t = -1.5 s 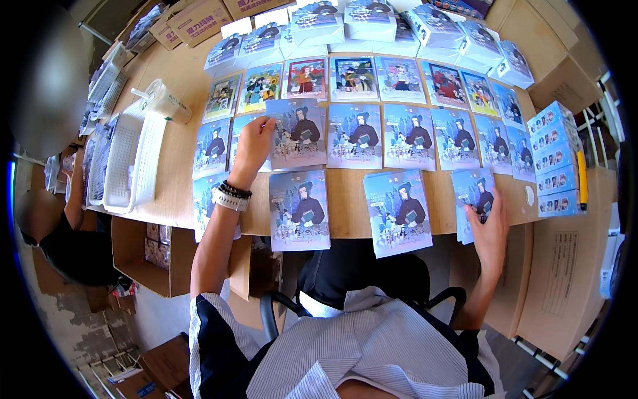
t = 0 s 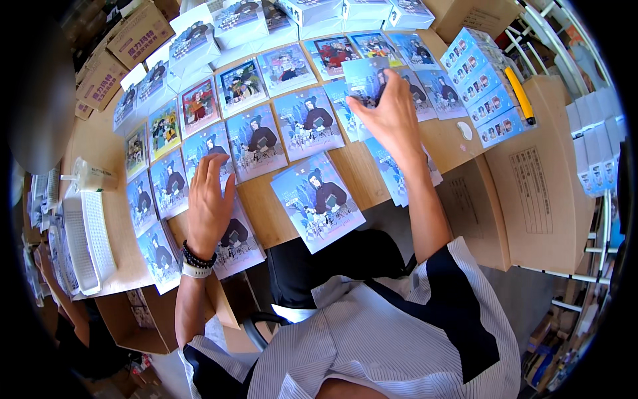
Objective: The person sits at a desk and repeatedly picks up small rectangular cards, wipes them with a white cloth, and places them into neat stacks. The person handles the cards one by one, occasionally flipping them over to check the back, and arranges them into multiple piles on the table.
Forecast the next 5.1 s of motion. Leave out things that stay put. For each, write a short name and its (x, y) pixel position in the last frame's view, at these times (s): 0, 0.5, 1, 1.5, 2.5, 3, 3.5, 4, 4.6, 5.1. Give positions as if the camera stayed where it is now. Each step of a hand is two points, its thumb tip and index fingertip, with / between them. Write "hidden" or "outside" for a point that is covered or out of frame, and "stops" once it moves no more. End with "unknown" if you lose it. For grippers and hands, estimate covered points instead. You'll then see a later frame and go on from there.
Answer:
blue illustrated card pouch: (367, 83) (360, 104) stops
blue illustrated card pouch: (394, 168) (398, 161) (430, 177) (409, 172) (305, 198) (254, 228) (254, 225) (241, 235) (158, 186) (168, 182)
left hand: (228, 177)/(224, 158) (229, 182)/(228, 162) (238, 181)/(237, 161) (237, 187)/(236, 167) (256, 228)/(244, 193) (281, 249)/(265, 206) (272, 247)/(249, 203) (267, 251)/(249, 216) (151, 200)/(151, 202) (160, 205)/(148, 197)
right hand: (351, 101)/(388, 72) (384, 166)/(414, 130) (387, 200)/(456, 133) (369, 203)/(443, 140) (289, 225)/(325, 147) (250, 253)/(248, 192) (239, 268)/(246, 190) (239, 262)/(232, 202) (344, 178)/(351, 135) (390, 172)/(412, 137)

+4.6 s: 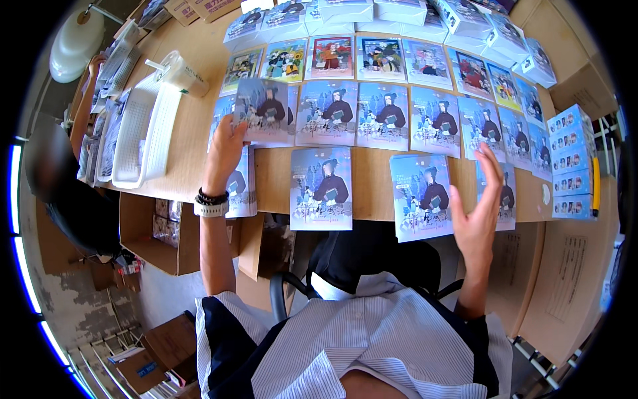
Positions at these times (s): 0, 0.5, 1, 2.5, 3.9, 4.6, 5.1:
blue illustrated card pouch: (501, 196) (492, 193) (502, 202) (439, 207) (517, 142) stops
blue illustrated card pouch: hidden hidden hidden (521, 195) (491, 188) (501, 214) (494, 225)
left hand: (243, 123)/(239, 125) (248, 131)/(237, 119) (308, 153)/(311, 125) (406, 233)/(410, 210) (404, 216)/(427, 207) (449, 258)/(467, 218) (437, 246)/(461, 209)
right hand: (455, 187)/(482, 153) (478, 199)/(508, 177) (480, 224)/(531, 186) (420, 213)/(500, 209) (473, 199)/(505, 181) (453, 239)/(534, 227) (441, 225)/(518, 225)

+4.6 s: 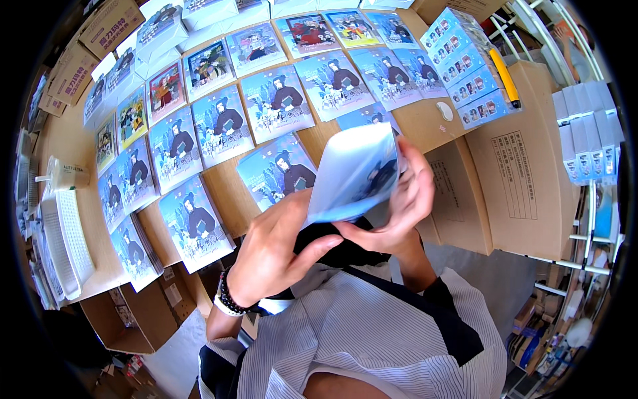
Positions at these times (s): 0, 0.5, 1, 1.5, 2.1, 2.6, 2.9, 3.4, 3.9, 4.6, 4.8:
blue illustrated card pouch: (354, 175) (347, 193) (435, 79) (421, 72) stops
blue illustrated card pouch: (365, 117) (365, 117) (365, 117) (365, 117) (370, 139) (396, 138) (379, 177) (307, 199) (269, 110) (269, 100) (269, 100)
left hand: (331, 240)/(324, 193) (315, 232)/(314, 187) (319, 228)/(325, 193) (308, 229)/(323, 196) (317, 227)/(327, 196) (319, 229)/(330, 200) (316, 232)/(326, 201) (302, 234)/(302, 188) (266, 201)/(250, 176) (307, 230)/(308, 187) (294, 216)/(306, 182)
right hand: (334, 215)/(417, 165) (312, 207)/(387, 175) (414, 99)/(449, 71) (405, 89)/(411, 85) (365, 144)/(387, 111) (372, 176)/(430, 125) (333, 197)/(426, 153) (276, 233)/(334, 171) (309, 121)/(309, 106) (366, 160)/(392, 121) (370, 167)/(395, 123)

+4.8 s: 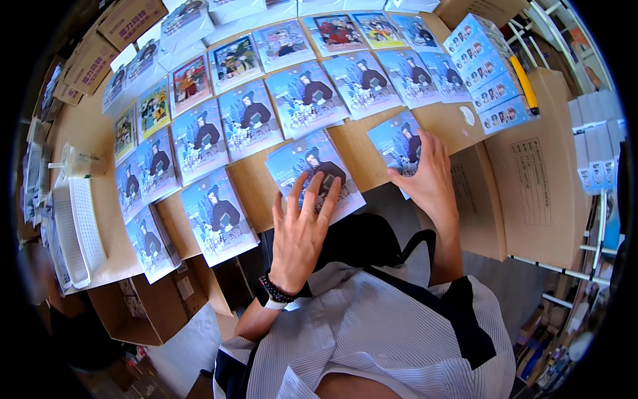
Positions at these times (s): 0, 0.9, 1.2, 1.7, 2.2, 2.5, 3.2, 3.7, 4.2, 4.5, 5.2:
blue illustrated card pouch: (399, 146) (370, 137) (292, 157) (245, 117) stops
blue illustrated card pouch: (314, 178) (314, 178) (314, 178) (314, 178) (314, 178) (314, 178) (317, 188) (359, 196) (336, 197) (336, 177) (313, 96)
left hand: (320, 214)/(334, 180) (359, 239)/(336, 186) (297, 214)/(291, 194) (235, 222)/(221, 197) (233, 223)/(223, 200) (224, 228)/(214, 208) (289, 233)/(290, 210) (321, 232)/(319, 200) (328, 230)/(326, 210) (325, 224)/(332, 212) (315, 205)/(302, 175)
right hand: (396, 169)/(422, 126) (349, 200)/(401, 116) (317, 170)/(321, 143) (267, 111)/(268, 93) (276, 142)/(253, 136) (266, 144)/(249, 132) (312, 201)/(343, 142) (324, 222)/(412, 161) (307, 234)/(384, 175) (310, 221)/(361, 162) (335, 93)/(333, 84)

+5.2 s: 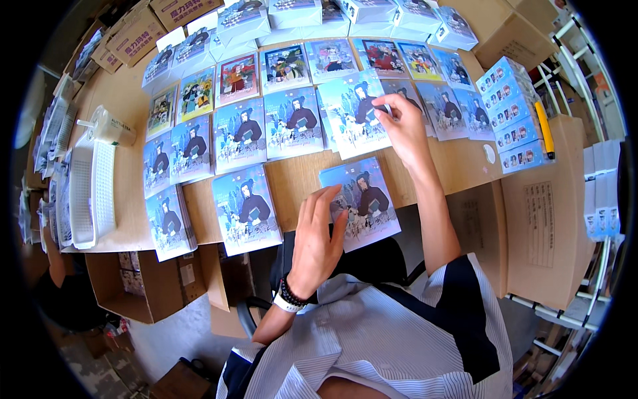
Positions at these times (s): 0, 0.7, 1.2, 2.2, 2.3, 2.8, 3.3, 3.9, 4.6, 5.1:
blue illustrated card pouch: (360, 202) (357, 199) (367, 199) (335, 202) (335, 192) (316, 119) (294, 122) stops
blue illustrated card pouch: hidden hidden hidden (358, 203) (358, 203) (358, 203) (358, 203) (358, 200) (361, 223) (355, 188)
left hand: (341, 215)/(335, 185) (350, 223)/(336, 184) (371, 248)/(296, 202) (318, 221)/(298, 200) (319, 217)/(297, 190) (347, 229)/(322, 190) (350, 231)/(328, 189) (352, 229)/(333, 188) (356, 266)/(289, 220) (347, 239)/(303, 184)
right hand: (374, 115)/(373, 105) (365, 202)/(386, 163) (379, 232)/(441, 186) (367, 212)/(388, 181) (365, 213)/(377, 183) (328, 118)/(342, 94) (311, 175)/(306, 157) (376, 201)/(394, 167) (392, 218)/(401, 196) (382, 198)/(399, 161)

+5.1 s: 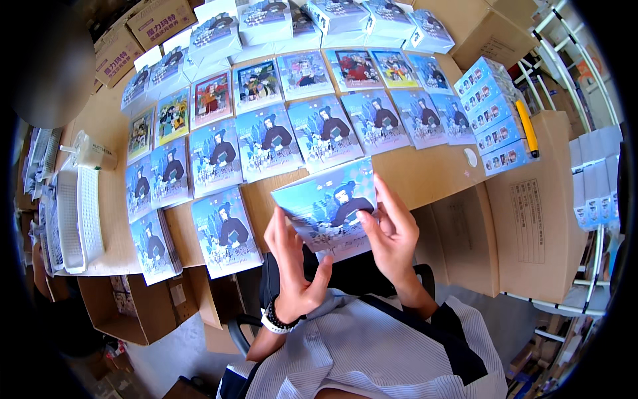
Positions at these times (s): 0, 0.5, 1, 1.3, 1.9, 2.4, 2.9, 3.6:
blue illustrated card pouch: (329, 206) (265, 142) (215, 156) stops
blue illustrated card pouch: (334, 221) (334, 221) (334, 221) (329, 221) (337, 199) (333, 231) (369, 190) (308, 145)
left hand: (326, 257)/(277, 206) (337, 243)/(304, 206) (341, 242)/(313, 206) (338, 243)/(307, 205) (350, 264)/(288, 212) (345, 284)/(287, 241) (347, 256)/(331, 211) (356, 258)/(356, 216)
right hand: (358, 215)/(373, 176) (285, 127)/(290, 86) (232, 169)/(226, 159) (342, 181)/(348, 160) (369, 236)/(388, 194) (373, 234)/(383, 212) (392, 194)/(407, 156) (340, 139)/(329, 114)

